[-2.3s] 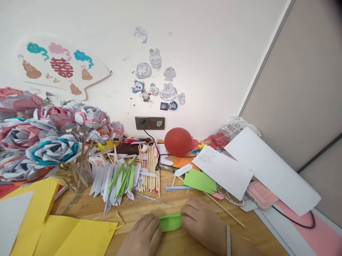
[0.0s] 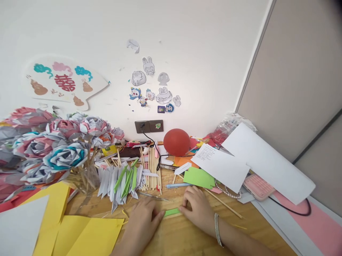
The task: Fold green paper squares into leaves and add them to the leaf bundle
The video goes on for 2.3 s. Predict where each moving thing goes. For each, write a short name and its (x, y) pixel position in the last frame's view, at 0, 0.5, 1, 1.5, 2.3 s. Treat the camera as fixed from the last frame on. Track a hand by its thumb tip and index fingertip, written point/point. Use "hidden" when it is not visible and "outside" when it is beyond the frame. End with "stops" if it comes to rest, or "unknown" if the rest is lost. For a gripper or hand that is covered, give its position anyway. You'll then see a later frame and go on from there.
green paper leaf: (172, 213) (176, 209) (176, 212) (165, 215) (133, 187)
left hand: (160, 211)/(157, 218) (176, 255)/(175, 211) outside/(173, 212) (152, 237)/(162, 219) (131, 193)/(136, 194)
right hand: (181, 207)/(184, 207) (185, 225)/(174, 210) (181, 233)/(172, 204) (181, 230)/(170, 206) (187, 216)/(177, 198)

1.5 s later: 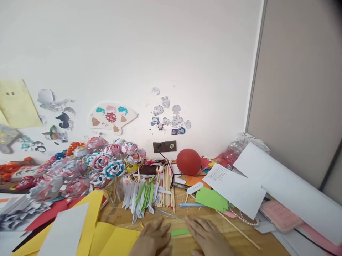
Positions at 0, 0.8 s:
green paper leaf: (180, 232) (152, 199)
left hand: (169, 251)/(177, 235) (151, 205)/(155, 206)
right hand: (196, 251)/(184, 223) (201, 235)/(191, 215)

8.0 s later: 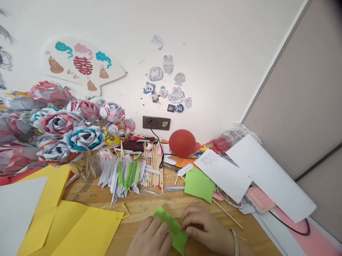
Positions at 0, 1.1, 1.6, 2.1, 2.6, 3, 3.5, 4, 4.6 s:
green paper square: (173, 229) (173, 219) (172, 218) (171, 215) (171, 215) (172, 214) (172, 214) stops
left hand: (168, 236)/(166, 244) (172, 240)/(175, 247) (167, 233)/(170, 238) (171, 229)/(170, 236) (171, 228)/(169, 235) (171, 228)/(168, 235) (170, 228)/(168, 234) (170, 231)/(168, 235) (170, 231)/(164, 235)
right hand: (188, 232)/(180, 237) (175, 237)/(181, 237) (175, 235)/(180, 233) (176, 234)/(180, 231) (178, 230)/(180, 231) (177, 239)/(179, 231) (177, 241)/(178, 232) (185, 218)/(183, 221) (178, 234)/(179, 220)

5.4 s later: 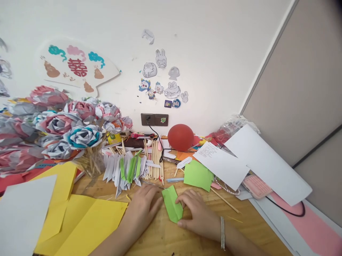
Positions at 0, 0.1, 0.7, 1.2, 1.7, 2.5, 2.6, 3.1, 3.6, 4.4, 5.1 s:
left hand: (160, 198)/(162, 195) (161, 202)/(168, 194) (162, 208)/(173, 208) (171, 216)/(172, 224) (174, 221)/(173, 223) (172, 213)/(171, 217) (173, 213)/(172, 216) (174, 211)/(172, 214) (176, 211)/(171, 213) (175, 209)/(172, 214) (173, 212)/(172, 214)
right hand: (180, 226)/(177, 207) (186, 223)/(177, 207) (179, 219)/(174, 216) (180, 218)/(182, 221) (179, 221)/(181, 220) (180, 211)/(181, 214) (181, 210)/(181, 213) (179, 214)/(181, 212) (179, 217)/(182, 212) (184, 210)/(182, 212) unknown

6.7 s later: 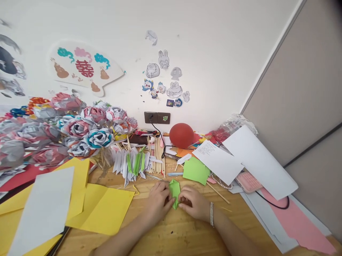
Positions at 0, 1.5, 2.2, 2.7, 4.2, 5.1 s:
left hand: (173, 199)/(171, 203) (168, 192)/(163, 195) (167, 198)/(170, 199) (165, 195)/(167, 200) (166, 193)/(165, 198) (164, 190)/(162, 195)
right hand: (180, 204)/(180, 205) (175, 207)/(179, 196) (185, 206)/(186, 199) (183, 197)/(184, 198) (180, 194)/(183, 195) (182, 194)/(184, 192)

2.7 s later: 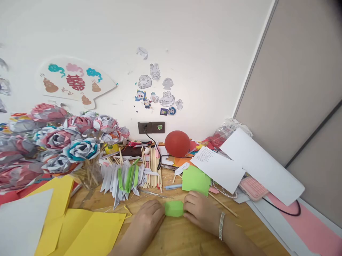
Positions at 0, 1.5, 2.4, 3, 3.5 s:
green paper square: (174, 208) (173, 206) (173, 205) (172, 207) (176, 217)
left hand: (163, 212)/(166, 218) (164, 209)/(163, 216) (162, 207)/(159, 213) (156, 220)/(160, 223) (162, 214)/(166, 213)
right hand: (184, 213)/(185, 215) (181, 210)/(184, 211) (182, 210)/(185, 207) (185, 210)/(185, 206) (191, 220)/(189, 219)

